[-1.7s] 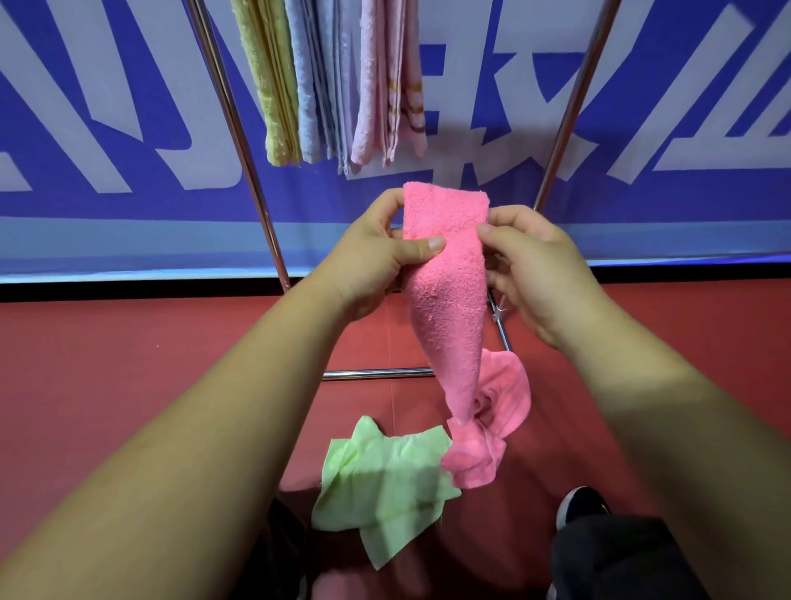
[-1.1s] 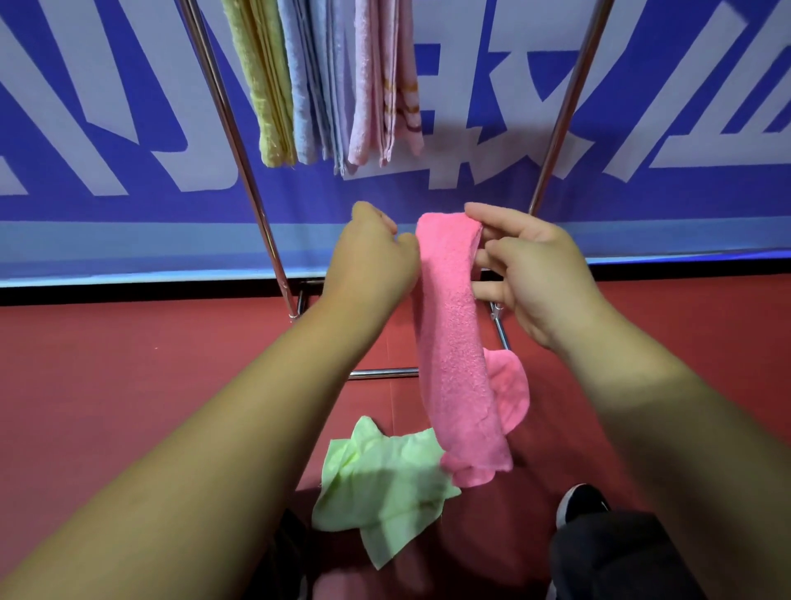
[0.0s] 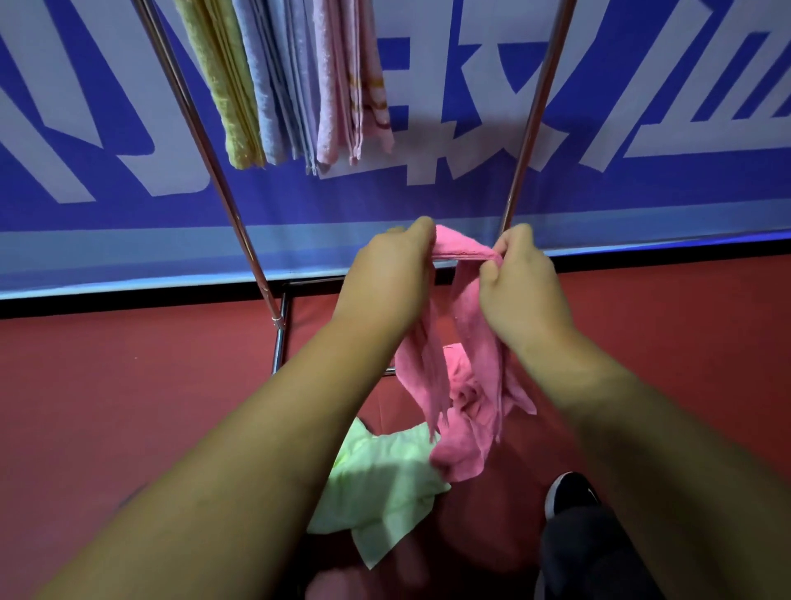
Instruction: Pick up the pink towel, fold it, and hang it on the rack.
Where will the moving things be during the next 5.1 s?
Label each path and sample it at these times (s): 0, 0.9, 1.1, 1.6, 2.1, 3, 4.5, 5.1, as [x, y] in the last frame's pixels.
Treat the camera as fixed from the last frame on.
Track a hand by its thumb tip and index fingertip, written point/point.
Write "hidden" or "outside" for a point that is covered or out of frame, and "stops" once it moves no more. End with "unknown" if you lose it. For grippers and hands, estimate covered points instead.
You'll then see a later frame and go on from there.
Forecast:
bright pink towel: [470, 303] [492, 226] [534, 159] [528, 7] outside outside outside outside
left hand: [413, 259]/[421, 242] [380, 41]/[399, 58] outside outside outside outside [397, 51]/[393, 57] [399, 121]/[391, 125]
right hand: [495, 262]/[499, 256] [547, 128]/[531, 135] outside/[576, 35] outside outside outside outside [424, 35]/[419, 28]

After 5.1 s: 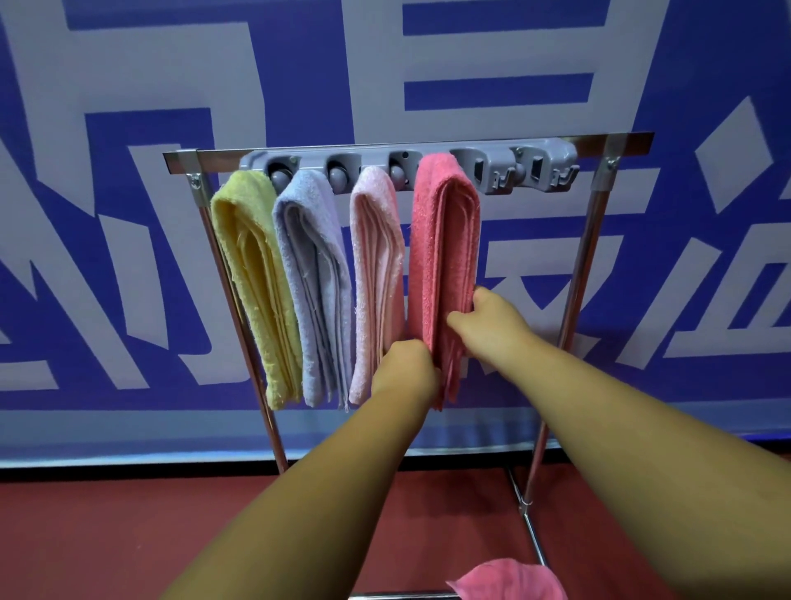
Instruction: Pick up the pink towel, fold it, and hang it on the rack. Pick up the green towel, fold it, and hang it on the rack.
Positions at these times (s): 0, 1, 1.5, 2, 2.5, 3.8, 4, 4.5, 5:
bright pink towel: [442, 272] [433, 550] stops
left hand: [431, 370]/[423, 369] [398, 293]/[417, 309] [411, 410]/[433, 442] [456, 505]/[467, 518] outside outside outside outside outside
right hand: [454, 313]/[450, 309] [496, 288]/[476, 288] [546, 401]/[520, 403] [518, 504]/[506, 512] outside outside outside outside outside

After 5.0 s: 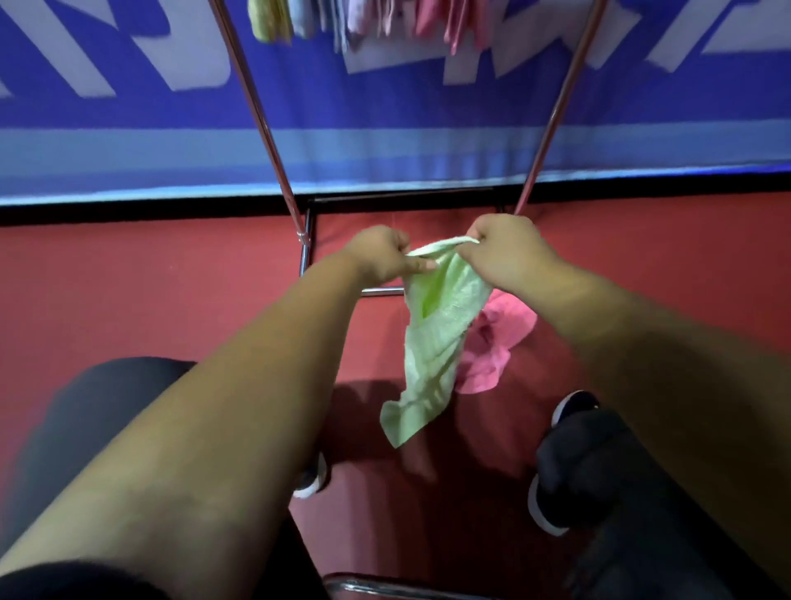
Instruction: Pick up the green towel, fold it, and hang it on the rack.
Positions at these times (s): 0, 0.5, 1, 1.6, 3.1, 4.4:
light green towel: [433, 328] [465, 306] [450, 296] [448, 294] [465, 282] [475, 297]
left hand: [434, 266]/[402, 269] [455, 225]/[433, 215] [448, 213]/[434, 212] [429, 207]/[432, 198] [451, 241]/[445, 226] [463, 214]/[474, 208]
right hand: [466, 246]/[467, 249] [465, 227]/[464, 231] [460, 218]/[458, 221] [455, 197]/[454, 208] [485, 180]/[496, 182] [484, 195]/[473, 199]

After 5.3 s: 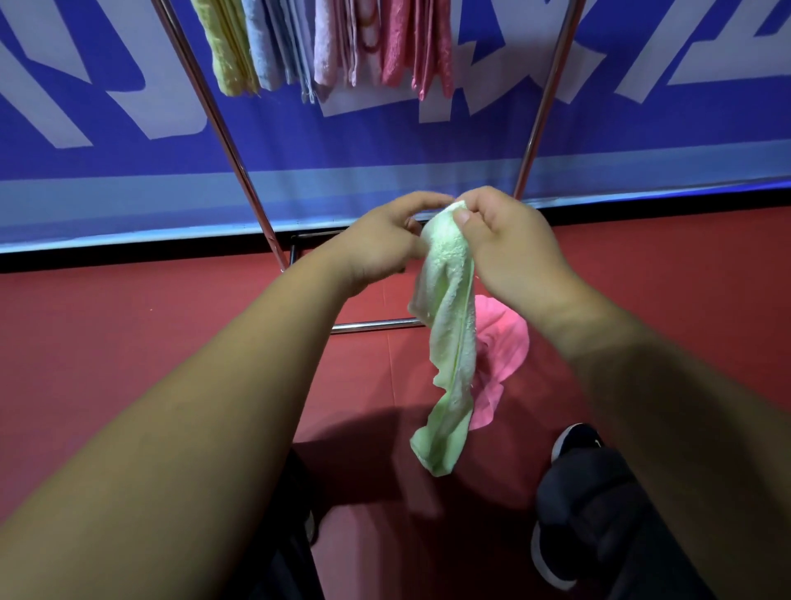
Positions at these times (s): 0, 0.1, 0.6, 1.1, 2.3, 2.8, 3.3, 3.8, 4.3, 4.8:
light green towel: [451, 328] [450, 324] [443, 318] [435, 302] [406, 202] [416, 246] [421, 259] [417, 280] stops
left hand: [424, 254]/[454, 218] [429, 269]/[452, 252] [412, 225]/[399, 236] [387, 214]/[368, 214] [313, 64]/[301, 44] [325, 87]/[309, 55] [339, 129]/[332, 122] [383, 140]/[375, 133] [401, 148]/[405, 133] [392, 171]/[419, 118]
right hand: [463, 210]/[453, 219] [472, 201]/[462, 209] [471, 201]/[475, 208] [497, 170]/[500, 193] [524, 50]/[514, 53] [531, 41]/[520, 49] [499, 80]/[489, 95] [453, 101]/[450, 110] [432, 119]/[428, 117] [426, 132]/[426, 117]

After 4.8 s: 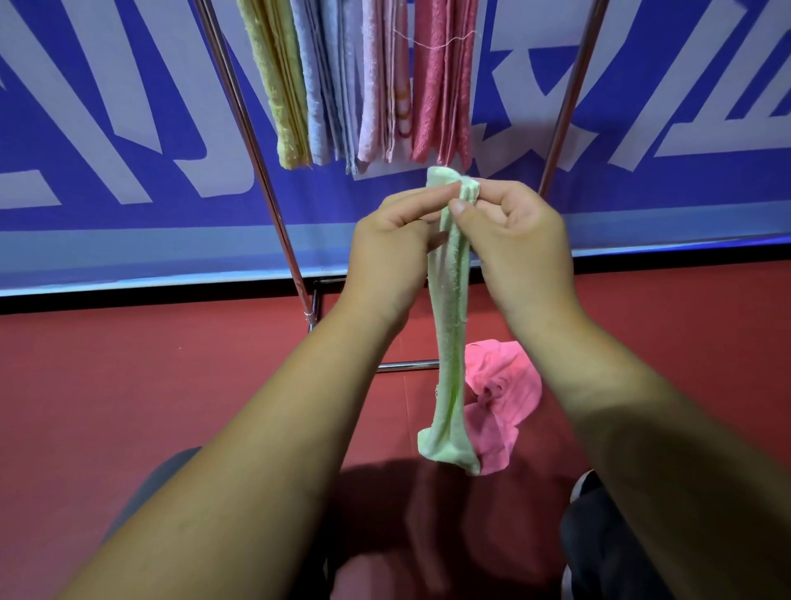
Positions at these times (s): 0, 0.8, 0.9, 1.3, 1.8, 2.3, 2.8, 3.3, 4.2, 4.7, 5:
light green towel: [450, 324] [466, 297] [468, 291] [456, 312] [473, 297] [458, 278] [447, 337] [480, 307] [486, 314] [470, 300] [471, 321]
left hand: [431, 235]/[454, 196] [453, 210]/[449, 211] [455, 199]/[450, 199] [464, 198]/[458, 198] [474, 239]/[479, 216] [431, 204]/[436, 202] [418, 241]/[442, 287] [467, 260]/[470, 263] [467, 257]/[473, 260] [446, 233]/[456, 236] [420, 242]/[408, 255]
right hand: [460, 208]/[459, 196] [519, 177]/[506, 160] [520, 175]/[509, 160] [524, 181]/[508, 173] [531, 182]/[518, 167] [489, 201]/[455, 261] [467, 260]/[463, 275] [498, 239]/[489, 272] [505, 252]/[495, 256] [500, 250]/[481, 227] [502, 263]/[480, 228]

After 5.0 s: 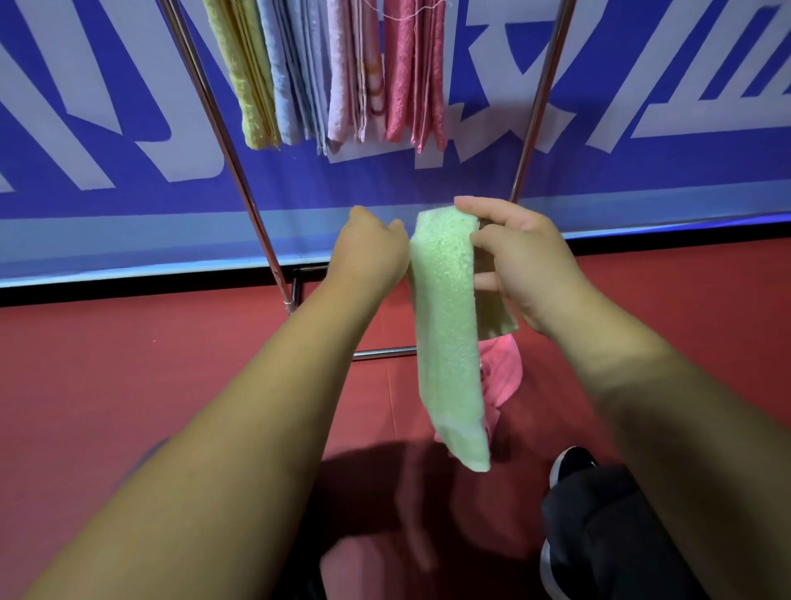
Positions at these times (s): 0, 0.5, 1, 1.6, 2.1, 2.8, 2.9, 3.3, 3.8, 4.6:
light green towel: [446, 303] [452, 250] [454, 293] [450, 312] [456, 305] [498, 323] [510, 319] [596, 104] outside outside
left hand: [393, 223]/[382, 237] [470, 283]/[445, 267] [423, 274]/[430, 277] [421, 272]/[425, 261] [434, 256]/[443, 261] [490, 257]/[464, 265] [489, 250]/[459, 254] outside outside outside
right hand: [476, 243]/[453, 207] [482, 243]/[468, 192] [479, 267]/[485, 236] [481, 264]/[483, 261] [486, 254]/[487, 250] [532, 240]/[532, 260] [549, 221]/[539, 238] outside outside outside

